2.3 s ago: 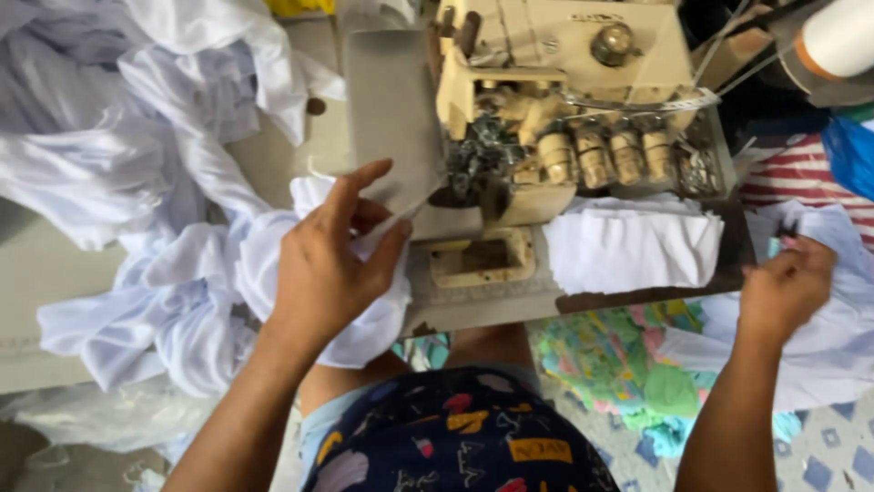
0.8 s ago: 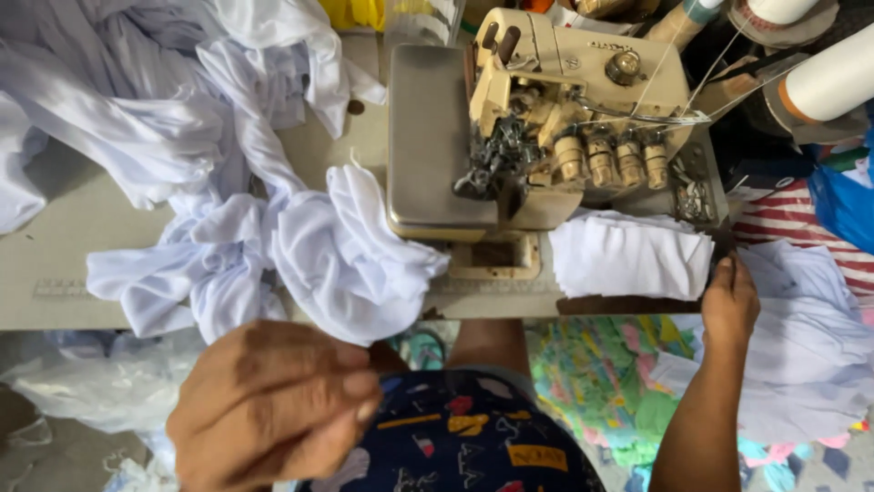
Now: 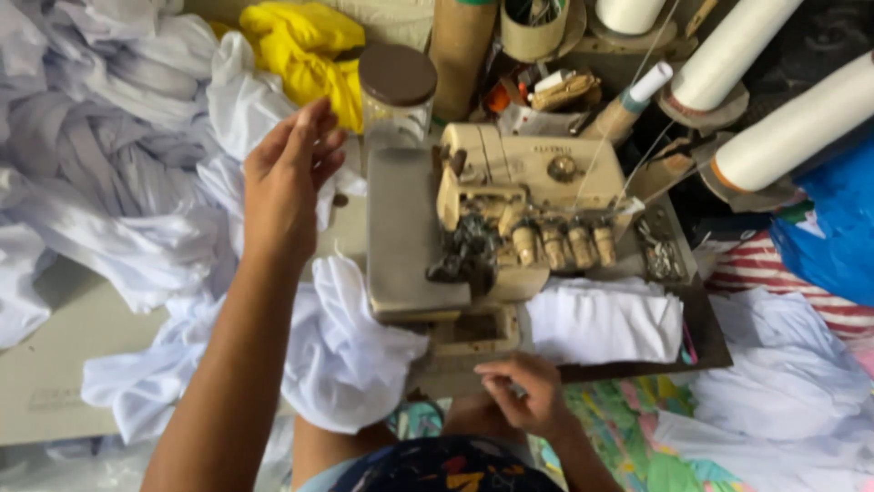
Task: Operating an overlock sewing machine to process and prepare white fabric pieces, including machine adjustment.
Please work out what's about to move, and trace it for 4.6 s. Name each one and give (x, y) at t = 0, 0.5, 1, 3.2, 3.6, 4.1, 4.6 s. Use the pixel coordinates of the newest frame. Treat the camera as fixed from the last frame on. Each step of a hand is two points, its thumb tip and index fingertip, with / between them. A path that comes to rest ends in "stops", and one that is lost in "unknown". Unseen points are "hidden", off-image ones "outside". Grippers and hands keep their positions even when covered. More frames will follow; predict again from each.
left hand: (307, 115)/(326, 104) outside outside (284, 171)/(267, 158) (288, 171)/(272, 158) (293, 173)/(279, 160) (298, 171)/(284, 162)
right hand: (491, 379)/(478, 372) (487, 357)/(481, 353) (501, 361)/(483, 340) outside outside outside outside

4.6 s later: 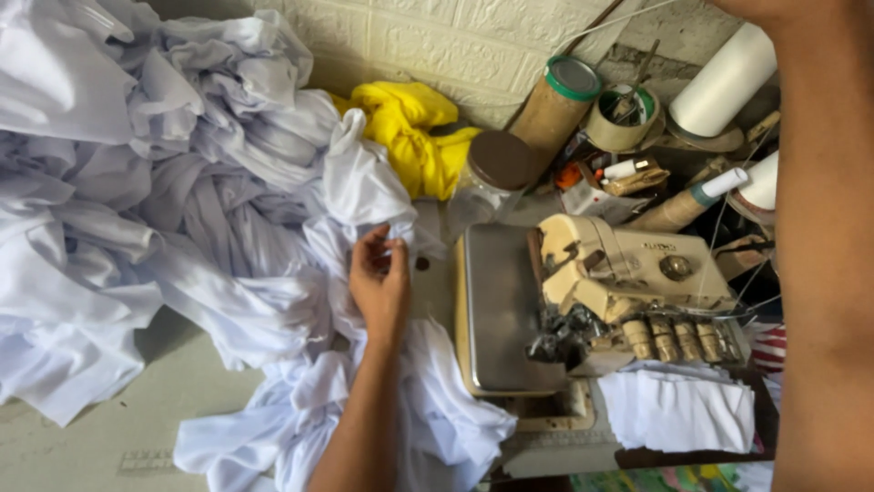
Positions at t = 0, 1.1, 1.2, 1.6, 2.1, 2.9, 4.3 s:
smartphone with orange screen: hidden (478, 222) (478, 221) (479, 216) (491, 211) (491, 208) (508, 155)
white charging cable: (608, 23) (566, 73) (556, 72) (525, 89) (524, 86) (507, 95) (545, 69)
left hand: (398, 241)/(385, 230) (432, 237)/(434, 205) (435, 238)/(435, 208) (436, 238)/(436, 210) (438, 236)/(439, 209) (441, 234)/(442, 206) (436, 228)/(437, 200)
right hand: (634, 101)/outside (513, 249)/(433, 196) (513, 252)/(433, 197) (505, 254)/(444, 175) (570, 186)/(527, 177) (561, 186)/(519, 176) (519, 196)/(493, 131)

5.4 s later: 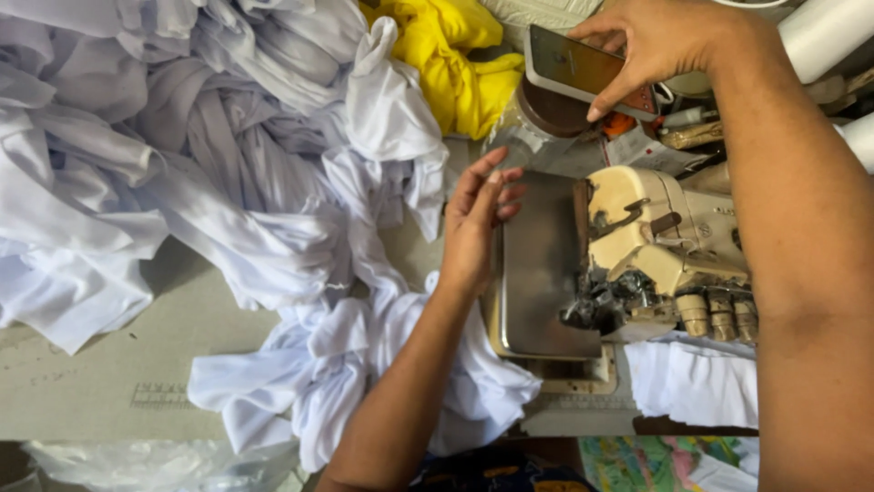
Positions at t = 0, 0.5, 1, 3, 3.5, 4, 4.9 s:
smartphone with orange screen: (587, 72) (573, 78) (570, 80) (611, 92) stops
white charging cable: (751, 5) (738, 5) (739, 6) (673, 88) stops
left hand: (496, 178)/(500, 153) (496, 177)/(501, 156) (496, 177)/(500, 157) (472, 165)/(469, 144) (553, 274)/(550, 247) (619, 114)/(659, 80) (634, 107)/(644, 81)
right hand: (596, 123)/(567, 40) (579, 121)/(552, 45) (584, 116)/(566, 19) unknown

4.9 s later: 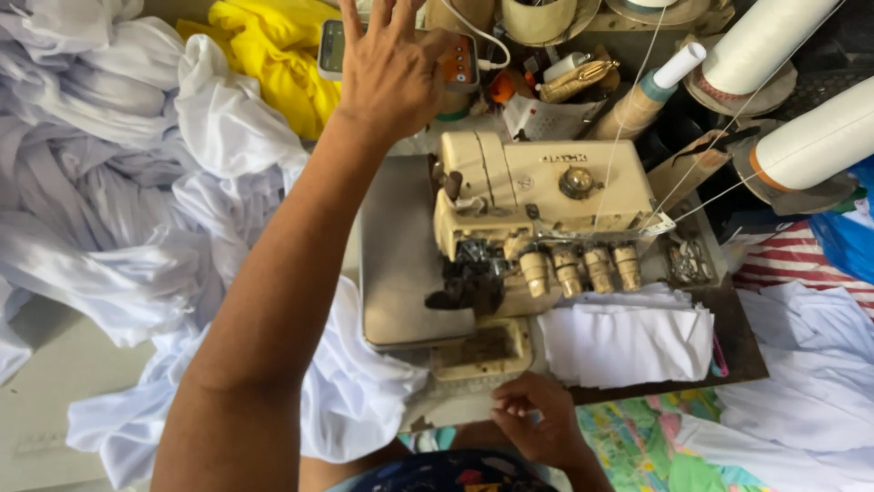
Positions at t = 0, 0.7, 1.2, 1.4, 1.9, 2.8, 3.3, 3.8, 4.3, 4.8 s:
left hand: (446, 70)/(452, 41) (441, 59)/(452, 44) (448, 47)/(457, 32) (439, 59)/(452, 32) (273, 378)/(281, 348) (266, 394)/(247, 384) (218, 402)/(163, 387) (299, 346)/(314, 324) (291, 324)/(322, 289) (284, 125)/(292, 111)
right hand: (496, 409)/(496, 398) (495, 409)/(496, 396) (495, 408)/(497, 395) (495, 407)/(497, 396) (477, 427)/(471, 410) (438, 396)/(439, 383) (461, 408)/(462, 398) (452, 404)/(457, 371) (459, 403)/(457, 387) (461, 393)/(462, 384)

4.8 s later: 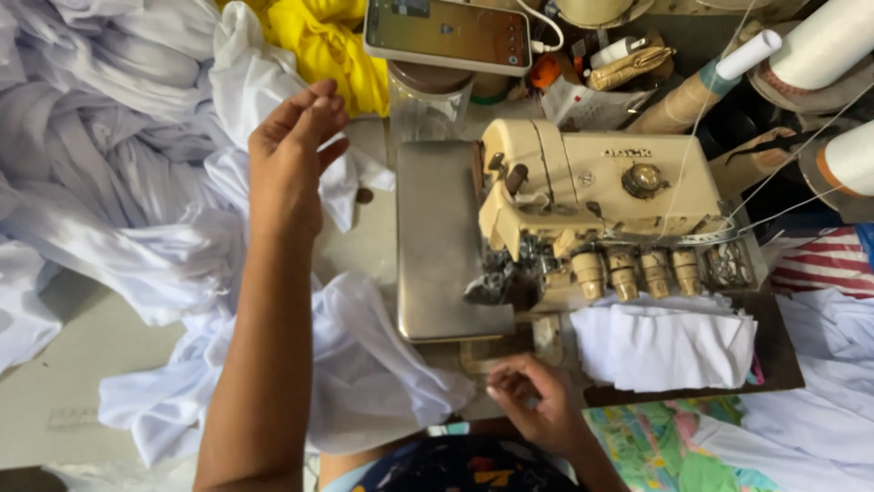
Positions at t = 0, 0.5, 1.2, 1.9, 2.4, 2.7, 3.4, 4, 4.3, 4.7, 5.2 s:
left hand: (326, 101)/(333, 85) (344, 123)/(346, 122) (357, 121)/(356, 111) (354, 116)/(355, 108) (355, 117)/(356, 107) (355, 117)/(356, 108) (356, 117)/(357, 108) (358, 117)/(358, 109) (350, 113)/(351, 103) (332, 81)/(344, 78) (363, 26)/(368, 49)

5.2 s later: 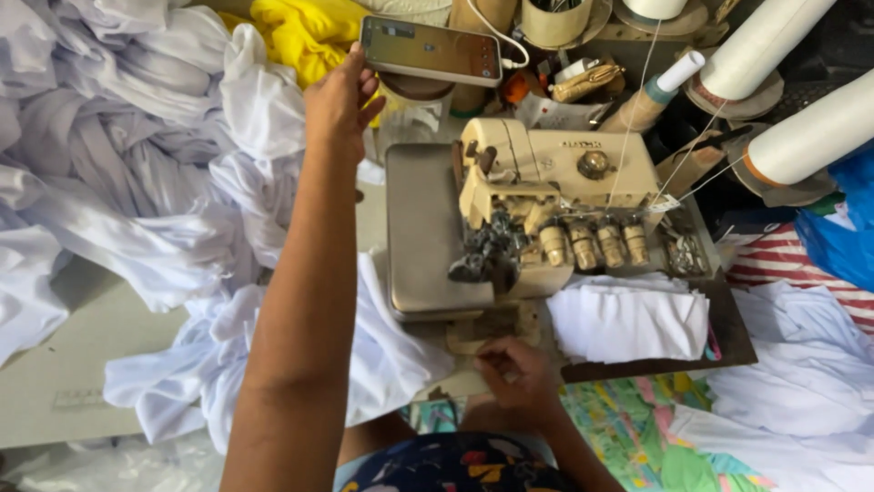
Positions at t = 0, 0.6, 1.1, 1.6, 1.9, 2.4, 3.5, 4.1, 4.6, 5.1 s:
smartphone with orange screen: (430, 52) (415, 56) (396, 58) (392, 74) hidden hidden hidden hidden hidden hidden
white sewn fabric piece: (385, 348) (385, 348) (385, 348) (385, 348) (385, 348) (365, 353) (503, 471) (471, 395) (475, 404) (478, 391)
white charging cable: (497, 31) (490, 41) (474, 36) (474, 64) hidden hidden hidden hidden hidden hidden
left hand: (359, 45)/(363, 64) (347, 57)/(350, 71) (328, 75)/(337, 76) (282, 115)/(293, 114) (196, 320)/(185, 305) (346, 312)/(357, 306) outside (387, 434)/(417, 423) (407, 469)/(413, 473) (505, 375)/(506, 358)
right hand: (479, 362)/(481, 359) (480, 361)/(482, 360) (480, 360)/(481, 360) (480, 361)/(483, 359) (479, 357)/(473, 350) (438, 366)/(439, 340) (592, 460)/(598, 441) (538, 358)/(533, 350) (529, 328)/(522, 320) (513, 333)/(510, 331)

